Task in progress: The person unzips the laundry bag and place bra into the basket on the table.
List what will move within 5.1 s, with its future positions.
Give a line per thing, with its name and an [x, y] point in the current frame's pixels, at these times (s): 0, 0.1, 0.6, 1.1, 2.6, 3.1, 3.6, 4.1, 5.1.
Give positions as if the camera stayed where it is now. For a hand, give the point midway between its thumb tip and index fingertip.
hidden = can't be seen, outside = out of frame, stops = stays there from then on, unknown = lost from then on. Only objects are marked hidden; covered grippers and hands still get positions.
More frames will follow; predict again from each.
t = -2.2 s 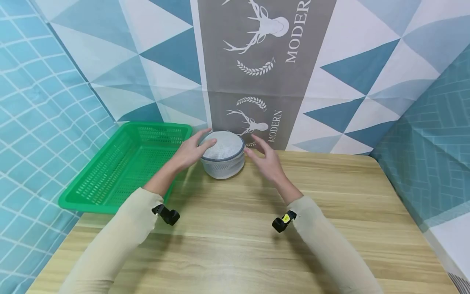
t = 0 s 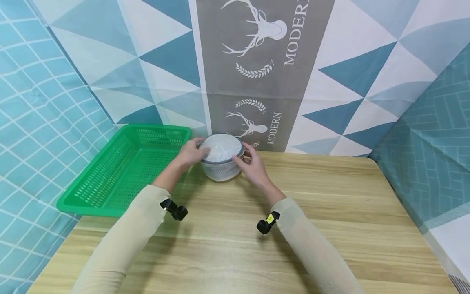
round white mesh laundry bag: [222, 158] [222, 157] [222, 159] [223, 159] [226, 168] [228, 172] stops
left hand: [201, 143] [202, 143] [202, 147] [202, 148] [207, 156] [208, 161] [209, 159] [200, 154] [204, 160]
right hand: [234, 149] [234, 149] [233, 150] [234, 151] [238, 159] [241, 164] [242, 165] [242, 157] [240, 158]

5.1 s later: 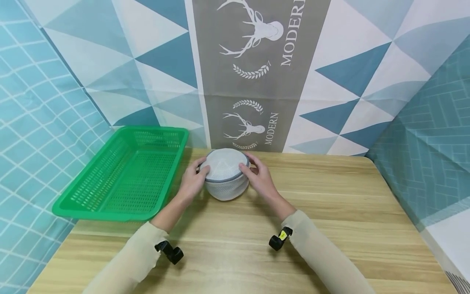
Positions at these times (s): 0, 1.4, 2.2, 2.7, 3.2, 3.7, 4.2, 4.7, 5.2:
round white mesh laundry bag: [226, 174] [236, 180] [246, 184] [251, 187] stops
left hand: [202, 162] [212, 169] [222, 172] [227, 175] [229, 176] [228, 172] [227, 164] [230, 165] [233, 171]
right hand: [238, 159] [249, 165] [259, 169] [265, 172] [268, 174] [268, 175] [265, 177] [253, 194] [255, 197]

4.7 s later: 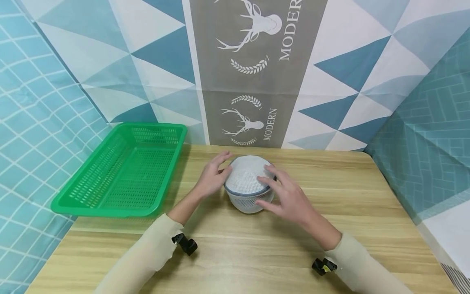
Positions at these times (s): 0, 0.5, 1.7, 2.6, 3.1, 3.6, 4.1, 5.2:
left hand: [228, 161] [232, 167] [230, 168] [232, 169] [228, 173] [229, 171] [232, 173] [231, 176]
right hand: [252, 190] [254, 193] [266, 189] [258, 195] [268, 190] [264, 193] [255, 202] [259, 203]

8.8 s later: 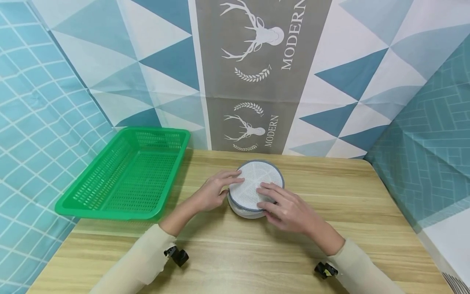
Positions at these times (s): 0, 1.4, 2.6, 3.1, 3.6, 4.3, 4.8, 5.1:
left hand: [232, 187] [232, 187] [234, 189] [235, 191] [237, 200] [235, 194] [235, 203] [236, 202]

